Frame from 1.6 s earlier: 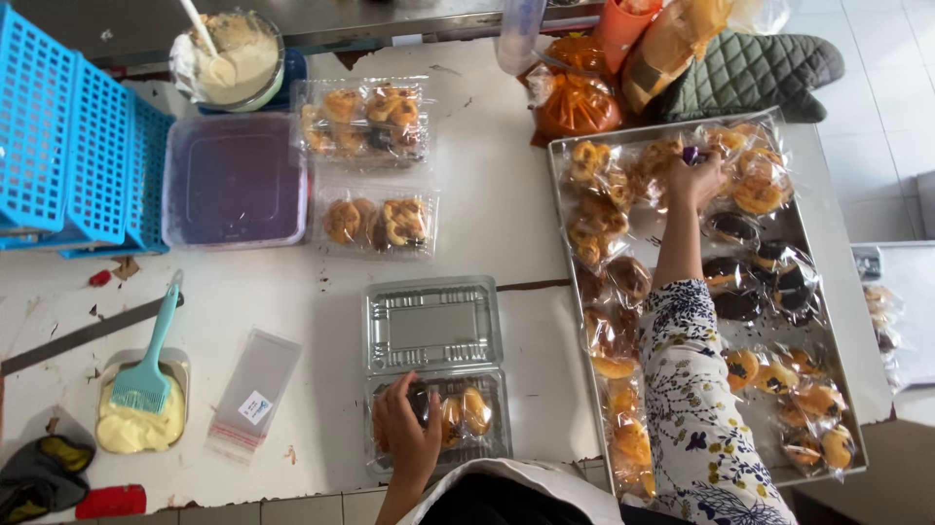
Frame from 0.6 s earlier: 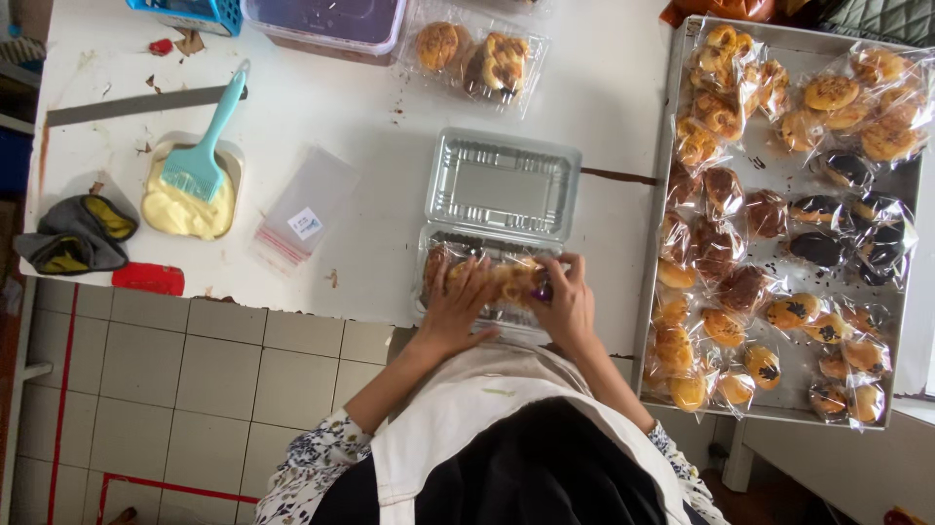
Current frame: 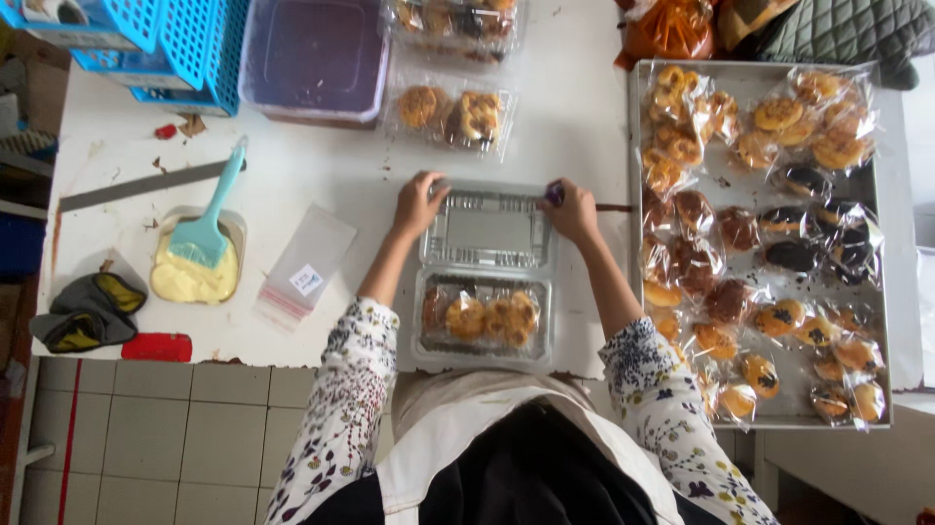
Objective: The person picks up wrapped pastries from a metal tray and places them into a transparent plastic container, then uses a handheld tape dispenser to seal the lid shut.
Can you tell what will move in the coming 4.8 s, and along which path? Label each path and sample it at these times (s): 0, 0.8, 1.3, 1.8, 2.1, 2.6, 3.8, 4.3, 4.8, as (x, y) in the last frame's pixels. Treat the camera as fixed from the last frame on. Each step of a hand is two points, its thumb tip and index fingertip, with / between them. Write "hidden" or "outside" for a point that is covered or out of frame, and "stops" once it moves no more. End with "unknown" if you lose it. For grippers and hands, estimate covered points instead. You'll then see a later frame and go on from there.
small purple stapler: (555, 194) (555, 198) (547, 282) (540, 292) (560, 300) (558, 270) (488, 363) (560, 271) (534, 316)
clear plastic clamshell container: (485, 277) (488, 280) (487, 301) (487, 327) (488, 337) (477, 278) (492, 260) (466, 274) (451, 283)
wrapped pair of golden pastries: (491, 318) (491, 318) (505, 316) (496, 337) (499, 344) (486, 285) (498, 254) (478, 270) (459, 285)
left hand: (449, 188)/(441, 168) (468, 201)/(458, 178) (509, 347)/(515, 331) (486, 303)/(458, 286) (459, 316)/(437, 301) (427, 307)/(405, 277) (458, 329)/(450, 327) (400, 308)/(399, 308) (450, 327)/(459, 328)
right hand: (539, 201)/(554, 186) (551, 196)/(552, 192) (528, 293)/(525, 263) (518, 319)/(536, 290) (537, 323)/(546, 301) (534, 270)/(540, 261) (483, 344)/(475, 350) (541, 274)/(548, 260) (512, 327)/(519, 300)

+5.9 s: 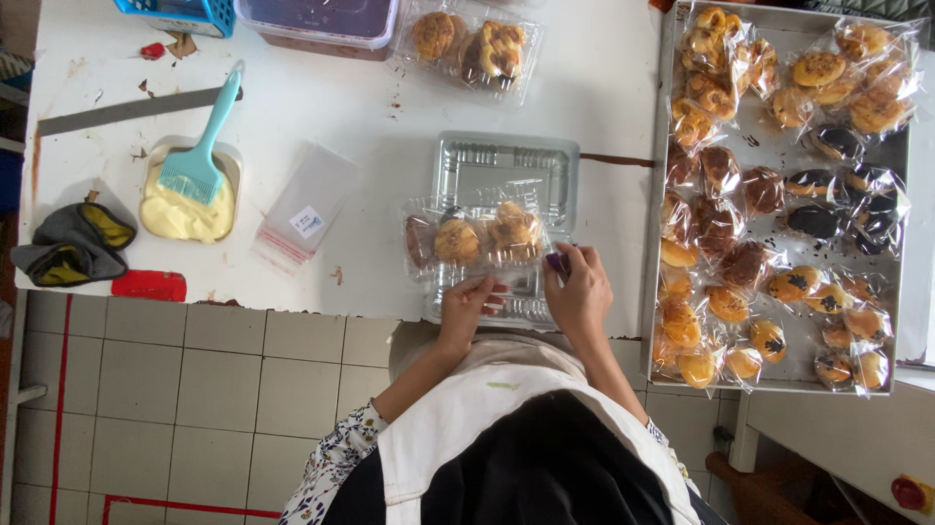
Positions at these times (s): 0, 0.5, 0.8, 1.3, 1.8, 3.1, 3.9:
small purple stapler: (560, 264) (568, 271) (567, 267) (564, 281) (541, 300) (685, 186) (654, 254)
clear plastic clamshell container: (476, 236) (477, 241) (476, 240) (487, 227) (491, 224) (472, 31) (472, 31)
wrapped pair of golden pastries: (485, 236) (485, 244) (481, 237) (494, 225) (492, 221) (468, 23) (468, 23)
wrapped dark chocolate pastry: (812, 220) (812, 220) (812, 220) (812, 220) (812, 220) (812, 220) (637, 243)
wrapped brown pastry: hidden hidden hidden hidden hidden (677, 190) (617, 252)
left hand: (490, 281)/(501, 284) (490, 290)/(499, 292) (488, 290)/(498, 294) (497, 279)/(509, 280) (507, 278)/(514, 282) (427, 92)/(430, 92) (533, 279)/(528, 223)
right hand: (549, 263)/(558, 249) (551, 267)/(551, 267) (553, 262)/(553, 263) (541, 277)/(545, 276) (544, 280)/(533, 292) (672, 191)/(717, 181) (626, 254)/(653, 226)

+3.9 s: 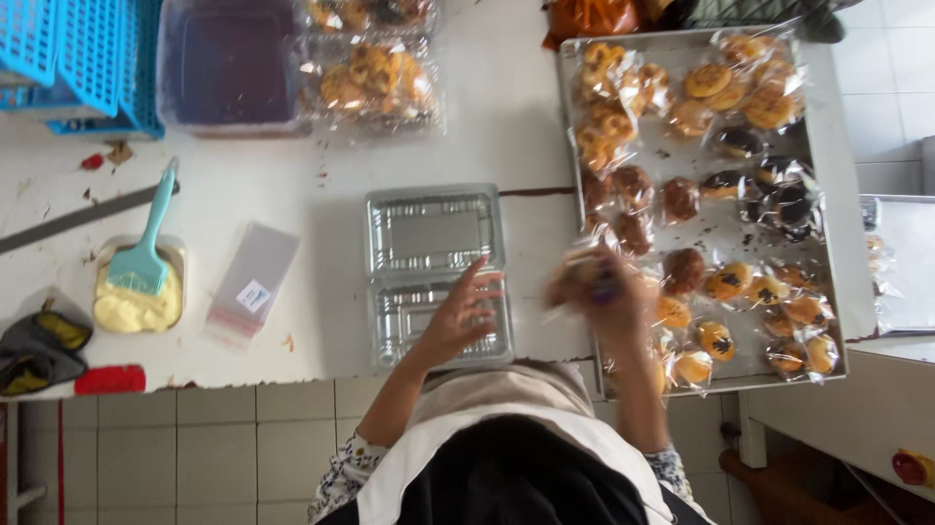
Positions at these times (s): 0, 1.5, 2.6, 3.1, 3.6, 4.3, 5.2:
small purple stapler: (602, 284) (756, 276) (593, 336) (684, 320) (558, 349) (541, 334) (641, 119)
clear plastic clamshell container: (437, 277) (437, 277) (437, 277) (437, 277) (437, 277) (432, 287) (471, 255)
wrapped dark chocolate pastry: (581, 277) (399, 353) (444, 283) stops
wrapped brown pastry: (567, 286) (432, 343) (443, 335) (436, 325) (450, 312) (473, 289) (473, 289)
wrapped yellow pastry with sprinkles: (716, 340) (750, 287) (484, 338) (468, 333) (462, 328) (434, 327) (485, 287)
wrapped brown pastry: (682, 270) (682, 270) (682, 270) (701, 284) (552, 355) (518, 331) (523, 283)
wrapped pair of golden pastries: (602, 143) (602, 143) (602, 143) (602, 143) (602, 143) (602, 143) (624, 116)
left hand: (485, 322)/(478, 266) (460, 356)/(460, 338) (504, 357)/(497, 320) (477, 332)/(480, 313) (465, 358)/(476, 319) (494, 372)/(481, 316) (563, 318)/(526, 269)
right hand: (576, 287)/(598, 258) (727, 269)/(766, 277) (573, 338)/(573, 314) (686, 341)/(694, 309) (555, 353)/(569, 330) (531, 348)/(526, 309) (639, 130)/(653, 103)

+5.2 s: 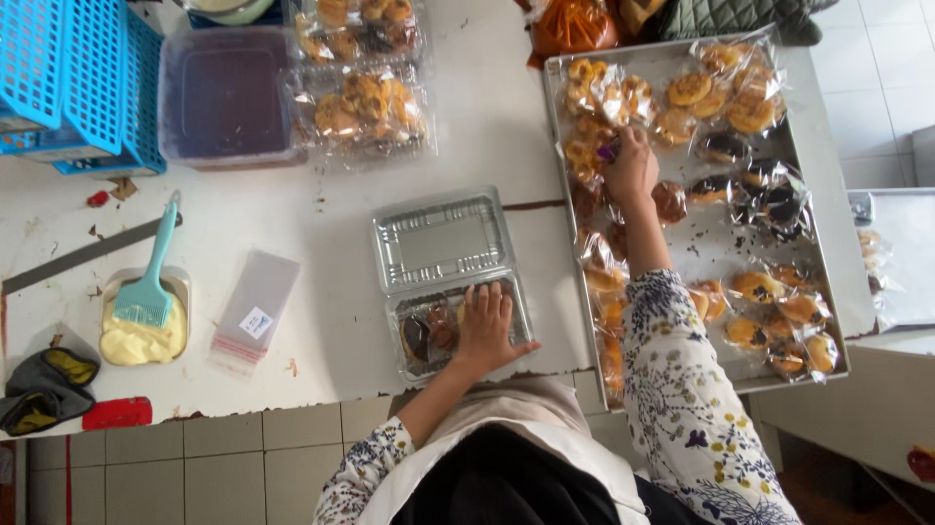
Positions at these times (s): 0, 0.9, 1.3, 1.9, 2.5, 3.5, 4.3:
small purple stapler: (608, 152) (652, 200) (559, 320) (505, 374) (520, 179) (541, 187) (528, 221)
clear plastic clamshell container: (450, 284) (470, 263) (470, 263) (470, 263) (470, 268) (467, 274) (466, 294)
wrapped brown pastry: (497, 312) (505, 268) hidden hidden hidden hidden hidden
wrapped pair of golden pastries: (590, 150) (594, 159) (498, 308) (475, 315) (468, 310) stops
left hand: (537, 347)/(502, 298) (489, 260)/(488, 237) (422, 308)/(417, 281) (464, 335)/(446, 295) (410, 190)/(401, 177) (401, 205)/(398, 197) (472, 240)/(478, 231)
right hand: (607, 162)/(618, 137) (623, 201)/(626, 196) (528, 323)/(534, 308) (492, 366)/(498, 338) (506, 184)/(513, 168) (518, 182)/(528, 168) (511, 236)/(503, 217)

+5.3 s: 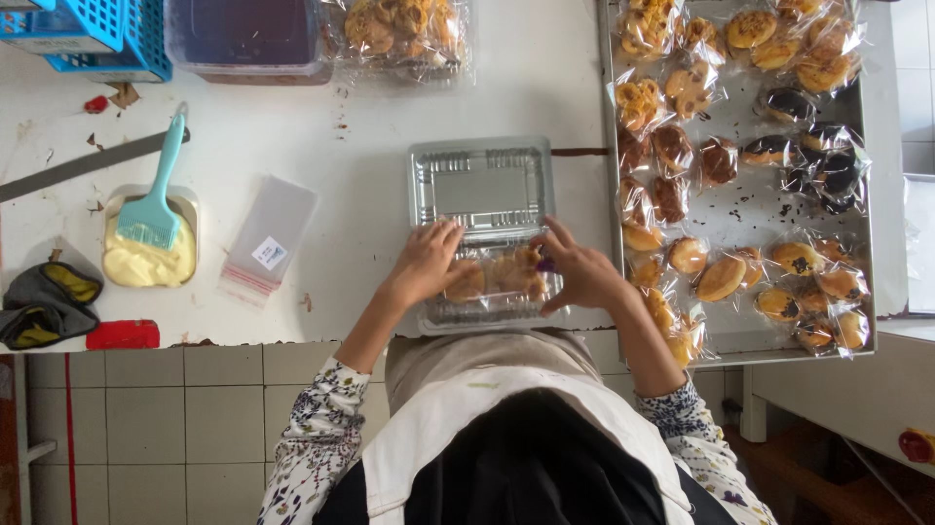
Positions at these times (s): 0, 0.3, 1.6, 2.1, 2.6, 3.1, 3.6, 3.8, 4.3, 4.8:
small purple stapler: (545, 262) (560, 262) (559, 208) (500, 363) (484, 369) (566, 292) (535, 334) (515, 332) (547, 288) (610, 272)
clear plastic clamshell container: (489, 277) (493, 285) (482, 221) (507, 253) (499, 264) (464, 269) (454, 259) (452, 258) (477, 198) (540, 3)
wrapped dark chocolate pastry: hidden hidden (428, 236) (463, 283) (463, 307) (410, 288) (398, 250) (396, 252) (421, 195) outside
wrapped pair of golden pastries: (494, 276) (499, 287) (487, 220) (514, 243) (507, 258) (472, 265) (460, 254) (458, 255) (484, 194) (550, 7)
left hand: (484, 267)/(467, 223) (495, 278)/(458, 240) (414, 261)/(413, 259) (466, 320)/(464, 320) (471, 341)/(467, 341) (400, 320)/(404, 320) (449, 303)/(455, 304) (450, 303)/(456, 305) (472, 247)/(477, 245) (505, 24)/(505, 28)
right hand: (543, 320)/(537, 243) (539, 278)/(543, 235) (530, 218)/(556, 186) (504, 335)/(492, 344) (486, 345)/(474, 355) (540, 289)/(550, 286) (529, 314)/(513, 322) (519, 310)/(502, 328) (564, 273)/(546, 275) (628, 254)/(604, 256)

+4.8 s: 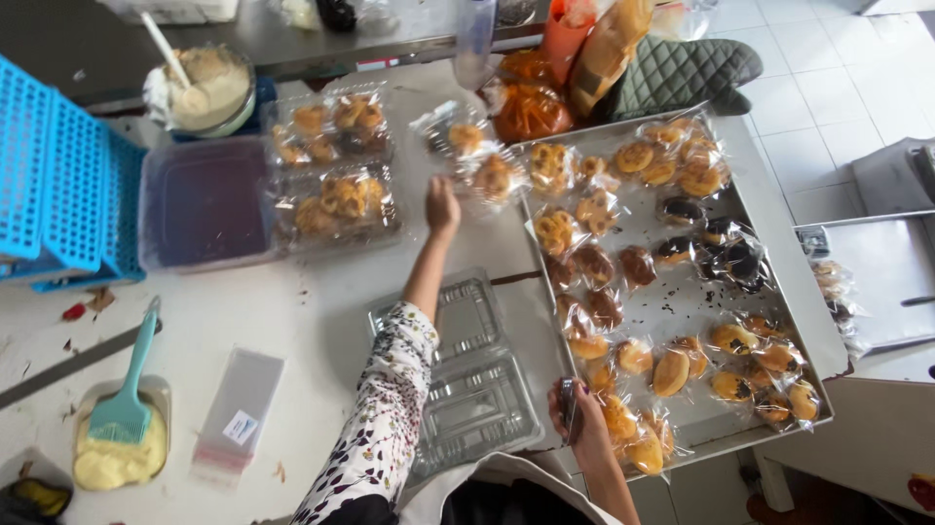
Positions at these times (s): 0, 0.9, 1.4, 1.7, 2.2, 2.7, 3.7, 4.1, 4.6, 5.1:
small purple stapler: (567, 404) (667, 258) (631, 287) (485, 438) (432, 452) (597, 431) (715, 446) (711, 455) (739, 491) (490, 466)
clear plastic clamshell container: (470, 157) (413, 350) stops
clear plastic clamshell container: (459, 372) (459, 372) (459, 372) (459, 372) (416, 411) (403, 418) (415, 413) stops
wrapped dark chocolate pastry: (440, 136) (411, 141) stops
wrapped pair of golden pastries: (481, 159) (429, 208) stops
wrapped dark chocolate pastry: (673, 251) (643, 263) (605, 291) (450, 459) (408, 469) (403, 472) (423, 462) (431, 471) (438, 450) (438, 461)
wrapped brown pastry: (637, 265) (637, 265) (505, 381) (403, 470) (364, 508) (367, 508) (380, 495) (380, 508) (383, 485) (377, 496)
wrapped yellow pastry with sprinkles: (729, 385) (729, 385) (729, 385) (729, 385) (729, 385) (729, 385) (709, 436) (698, 445) (717, 481) (462, 477)
left hand: (443, 172)/(445, 172) (451, 343)/(437, 316) (418, 444)/(401, 415) (401, 463)/(394, 426) (379, 478)/(370, 453) (352, 474)/(360, 442) (426, 501)/(414, 442) (440, 512)/(439, 448) (431, 493)/(439, 427) (451, 493)/(443, 432)
right hand: (582, 385)/(559, 386) (646, 244)/(668, 265) (597, 297)/(607, 283) (469, 455)/(469, 421) (411, 472)/(418, 443) (574, 424)/(599, 414) (694, 463)/(719, 417) (683, 467)/(722, 438) (695, 492)/(741, 463) (463, 488)/(478, 443)

